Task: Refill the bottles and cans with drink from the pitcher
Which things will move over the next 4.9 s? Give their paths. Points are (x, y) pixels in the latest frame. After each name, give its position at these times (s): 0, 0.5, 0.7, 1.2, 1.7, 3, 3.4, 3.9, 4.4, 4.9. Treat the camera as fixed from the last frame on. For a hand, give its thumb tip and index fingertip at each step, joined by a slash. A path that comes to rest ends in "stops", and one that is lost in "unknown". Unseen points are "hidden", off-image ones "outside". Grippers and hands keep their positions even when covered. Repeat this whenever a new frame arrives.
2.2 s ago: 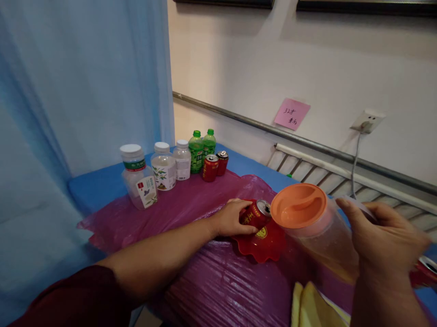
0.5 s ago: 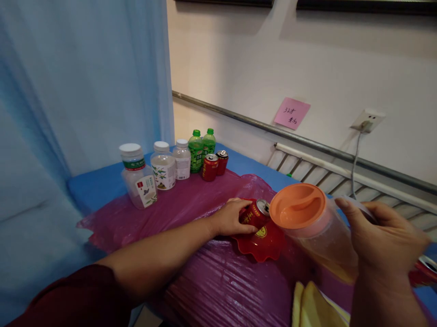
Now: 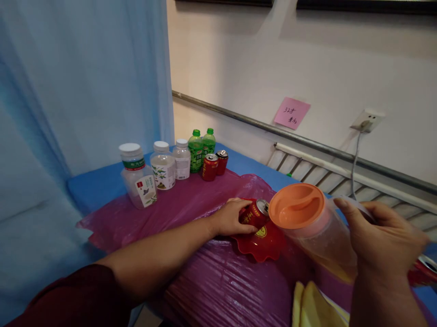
clear pitcher with orange lid: (318, 233) (317, 232) (318, 232) (317, 233) (317, 233) (317, 234) (317, 233) (314, 221) (315, 216) (317, 217)
red drink can: (255, 214) (254, 214) (254, 214) (255, 215) (254, 215) (254, 216) (254, 215) (255, 214) (257, 209) (262, 207)
left hand: (258, 234)/(260, 210) (259, 234)/(260, 211) (258, 234)/(260, 210) (259, 234)/(261, 210) (259, 234)/(261, 210) (258, 235)/(261, 210) (258, 234)/(261, 210) (257, 233)/(256, 205) (257, 225)/(255, 202) (258, 219)/(256, 197)
right hand: (339, 198)/(348, 212) (339, 199)/(348, 212) (339, 199)/(348, 212) (339, 198)/(349, 212) (338, 199)/(348, 212) (338, 199)/(348, 213) (338, 199)/(347, 213) (358, 198)/(353, 214) (367, 202)/(358, 215) (380, 206)/(362, 212)

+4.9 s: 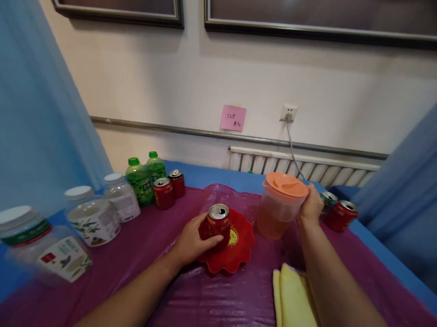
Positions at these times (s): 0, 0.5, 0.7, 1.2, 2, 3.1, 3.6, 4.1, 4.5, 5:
red drink can: (218, 225) (217, 224) (215, 222) (215, 222) (225, 210) (358, 226) (360, 234) stops
left hand: (223, 237)/(219, 214) (221, 235)/(218, 213) (220, 234)/(215, 213) (220, 234)/(215, 211) (213, 225)/(212, 202) (214, 214)/(212, 204) (208, 215)/(207, 205) (190, 201)/(191, 200) (178, 193)/(181, 194) (165, 195)/(154, 183)
right hand: (310, 183)/(303, 191) (309, 182)/(300, 190) (315, 181)/(312, 185) (225, 217)/(231, 195) (216, 217)/(228, 196) (352, 220)/(373, 222) (212, 324)/(204, 295) outside outside outside

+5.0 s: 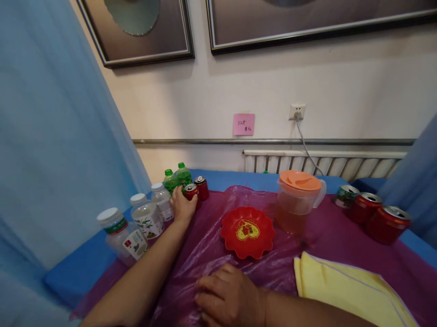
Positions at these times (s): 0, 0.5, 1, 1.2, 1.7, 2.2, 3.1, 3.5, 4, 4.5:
clear pitcher with orange lid: (296, 202) (296, 202) (296, 202) (296, 202) (296, 202) (296, 202) (288, 199) (283, 198) (279, 205) (274, 205)
red drink can: (190, 193) (192, 190) (237, 203) (242, 207) (242, 210) (242, 211) (242, 213) (242, 213) (243, 215) (244, 216)
left hand: (196, 195)/(186, 186) (198, 190)/(191, 186) (247, 207)/(230, 192) (254, 213)/(240, 195) (242, 219)/(241, 200) (245, 219)/(241, 203) (245, 222)/(240, 203) (245, 222)/(240, 203) (246, 226)/(241, 205) (247, 228)/(243, 207)
right hand: (198, 323)/(199, 301) (207, 311)/(204, 293) (243, 221)/(251, 197) (246, 220)/(251, 200) (242, 224)/(246, 200) (264, 204)/(261, 184) unknown

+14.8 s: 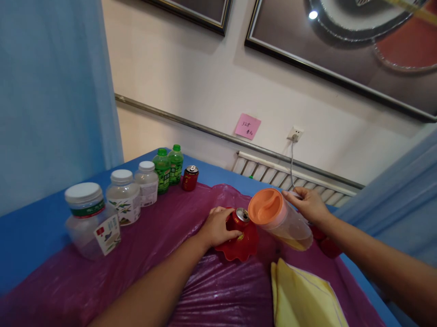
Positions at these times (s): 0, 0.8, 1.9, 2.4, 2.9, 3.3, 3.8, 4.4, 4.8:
clear pitcher with orange lid: (280, 219) (279, 220) (280, 221) (276, 220) (283, 215) (291, 220) (297, 215) stops
red drink can: (238, 222) (238, 221) (238, 221) (238, 221) (236, 218) (236, 216) (240, 218) (247, 223) (312, 249)
left hand: (241, 236)/(237, 213) (240, 235)/(237, 213) (240, 236)/(238, 213) (240, 236)/(237, 212) (239, 229)/(235, 207) (239, 224)/(234, 205) (241, 228)/(238, 207) (242, 233)/(243, 208) (241, 217)/(237, 199)
right hand: (282, 193)/(301, 203) (282, 193)/(300, 203) (281, 194)/(299, 205) (286, 194)/(300, 207) (311, 201)/(310, 213) (322, 213)/(319, 226) (282, 239)/(289, 224) (240, 227)/(248, 211) (307, 247)/(315, 237)

